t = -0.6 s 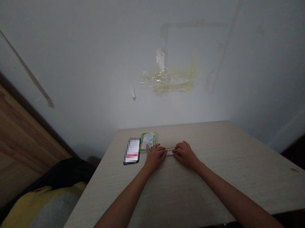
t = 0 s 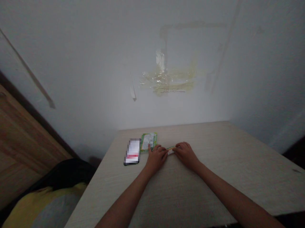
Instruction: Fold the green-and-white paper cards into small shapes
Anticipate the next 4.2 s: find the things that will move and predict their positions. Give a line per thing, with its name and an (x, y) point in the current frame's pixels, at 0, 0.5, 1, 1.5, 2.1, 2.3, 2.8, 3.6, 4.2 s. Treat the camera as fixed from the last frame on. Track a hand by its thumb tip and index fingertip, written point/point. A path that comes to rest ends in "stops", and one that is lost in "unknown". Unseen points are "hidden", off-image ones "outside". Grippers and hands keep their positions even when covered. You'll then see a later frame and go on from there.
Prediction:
left hand: (168, 154)/(170, 152) (169, 156)/(171, 153) (169, 159)/(174, 157) (168, 156)/(170, 153) (168, 156)/(170, 153) (168, 156)/(170, 153) (168, 156)/(170, 153) (168, 152)/(169, 149) (171, 152)/(170, 148)

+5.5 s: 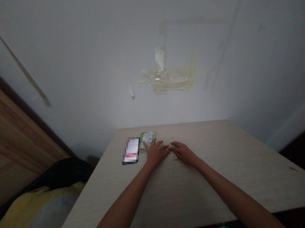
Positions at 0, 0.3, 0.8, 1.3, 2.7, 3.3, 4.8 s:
right hand: (175, 152)/(169, 149) (175, 152)/(169, 149) (175, 152)/(169, 149) (175, 151)/(173, 149) (178, 149)/(176, 148) (178, 144)/(177, 143) (177, 143)/(175, 142)

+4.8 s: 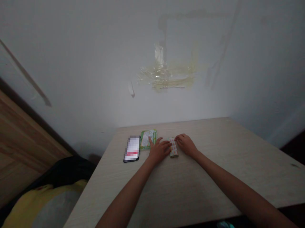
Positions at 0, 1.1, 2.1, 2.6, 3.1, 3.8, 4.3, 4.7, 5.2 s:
right hand: (178, 140)/(176, 140) (181, 150)/(179, 150) (182, 155)/(181, 157) (183, 150)/(180, 147) (181, 151)/(177, 150) (179, 146)/(176, 145) (177, 141)/(174, 140) (175, 138)/(173, 138) (175, 137)/(173, 137)

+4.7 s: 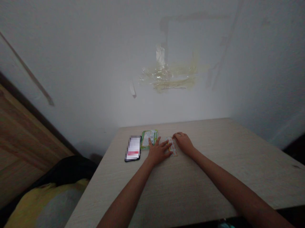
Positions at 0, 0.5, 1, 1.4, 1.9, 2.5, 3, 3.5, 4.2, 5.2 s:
right hand: (176, 138)/(173, 138) (175, 138)/(173, 137) (175, 140)/(174, 139) (176, 143)/(175, 142) (178, 148)/(176, 147) (181, 155)/(178, 153) (182, 156)/(179, 154) (182, 154)/(179, 152) (179, 149)/(178, 148) (176, 139)/(174, 138)

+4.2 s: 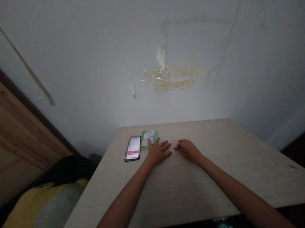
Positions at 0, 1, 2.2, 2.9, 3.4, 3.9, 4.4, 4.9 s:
right hand: (179, 150)/(177, 148) (175, 139)/(173, 139) (175, 140)/(175, 140) (177, 147)/(176, 146) (180, 153)/(178, 152) (181, 155)/(179, 154) (178, 154)/(173, 148) (177, 154)/(173, 151)

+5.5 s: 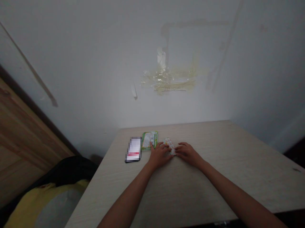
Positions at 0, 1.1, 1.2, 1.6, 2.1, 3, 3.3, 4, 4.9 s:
left hand: (173, 156)/(172, 151) (172, 154)/(166, 141) (172, 155)/(166, 142) (171, 155)/(170, 149) (172, 156)/(170, 149) (173, 156)/(171, 149) (171, 151)/(170, 149) (169, 150)/(168, 143) (171, 152)/(171, 148)
right hand: (178, 155)/(175, 153) (180, 151)/(176, 143) (181, 151)/(178, 140) (182, 151)/(177, 143) (180, 152)/(178, 147) (180, 151)/(176, 148) (180, 151)/(177, 148) (180, 148)/(180, 148) (178, 153)/(175, 148)

